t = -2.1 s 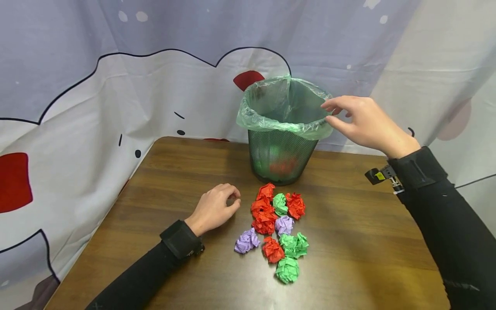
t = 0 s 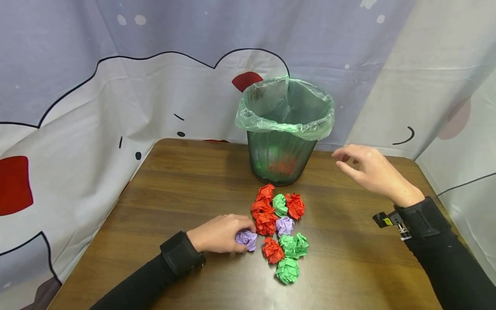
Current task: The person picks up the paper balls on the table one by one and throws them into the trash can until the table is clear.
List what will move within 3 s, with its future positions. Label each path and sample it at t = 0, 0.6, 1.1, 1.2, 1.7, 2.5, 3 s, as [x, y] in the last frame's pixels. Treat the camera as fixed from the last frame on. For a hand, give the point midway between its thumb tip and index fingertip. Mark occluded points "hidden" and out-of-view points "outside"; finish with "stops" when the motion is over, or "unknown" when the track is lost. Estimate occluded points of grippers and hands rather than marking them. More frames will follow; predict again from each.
purple paper ball: [246, 240] [243, 226] [247, 184] [249, 175] [249, 141] [259, 100] [264, 87]
left hand: [249, 240] [244, 225] [247, 183] [247, 173] [247, 140] [257, 100] [263, 86]
right hand: [331, 161] [328, 169] [327, 176] [326, 177] [327, 181] [326, 183] [326, 185]

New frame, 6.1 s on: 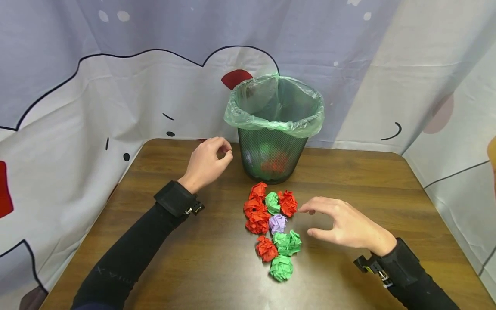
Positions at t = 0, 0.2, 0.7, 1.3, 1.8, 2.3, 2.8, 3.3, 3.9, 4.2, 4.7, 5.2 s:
green paper ball: [281, 268] [281, 268] [281, 268] [280, 271] [281, 273] [281, 265] [281, 264] [286, 241] [291, 190] [298, 156] [308, 113] [310, 88]
left hand: [228, 153] [229, 156] [227, 159] [228, 162] [228, 168] [228, 173] [229, 176] [229, 179] [230, 182] [231, 183] [231, 187] [230, 189]
right hand: [300, 220] [295, 232] [285, 257] [276, 270] [274, 271] [276, 261] [276, 259] [281, 237] [286, 191] [293, 158] [304, 118] [306, 93]

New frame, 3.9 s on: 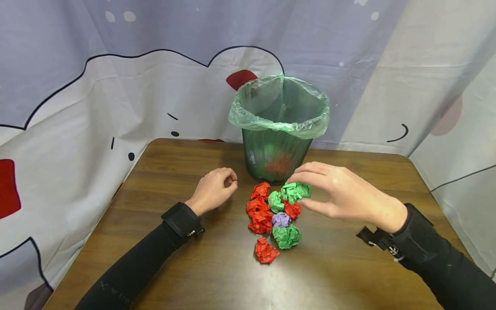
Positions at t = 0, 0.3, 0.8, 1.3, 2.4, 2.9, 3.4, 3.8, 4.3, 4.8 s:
green paper ball: [295, 191] [303, 157] [313, 114] [316, 89] hidden hidden hidden hidden hidden hidden
left hand: [233, 182] [234, 184] [235, 187] [234, 190] [238, 197] [245, 204] [250, 219] [255, 228] [260, 245] [264, 248]
right hand: [290, 192] [297, 160] [310, 119] [311, 93] [313, 109] [329, 117] [333, 138] [333, 152] [335, 161] [334, 171]

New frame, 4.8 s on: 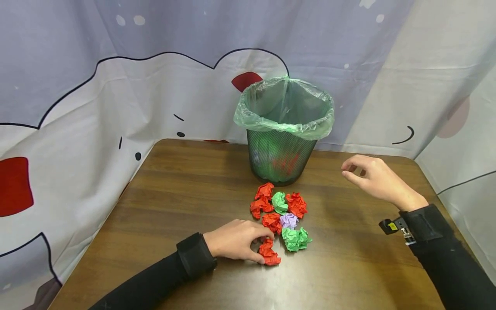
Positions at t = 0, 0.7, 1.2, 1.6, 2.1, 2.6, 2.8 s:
red paper ball: [269, 253] [267, 253] [264, 248] [265, 234] [272, 187] [280, 138] [279, 120]
left hand: [267, 248] [266, 247] [262, 241] [262, 228] [270, 183] [276, 136] [275, 117]
right hand: [338, 172] [332, 187] [329, 194] [327, 198] stops

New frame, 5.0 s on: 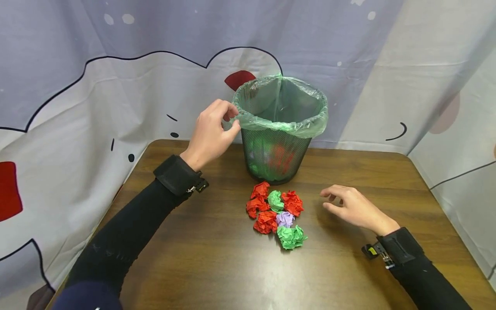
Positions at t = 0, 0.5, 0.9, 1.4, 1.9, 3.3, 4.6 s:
red paper ball: [292, 203] [292, 203] [292, 203] [292, 203] [292, 204] [292, 207] [311, 186]
left hand: [233, 119] [233, 144] [238, 160] [239, 169] [237, 169] [240, 178] [240, 183]
right hand: [318, 200] [312, 199] [304, 199] [291, 200] [286, 203] [286, 207] [306, 188]

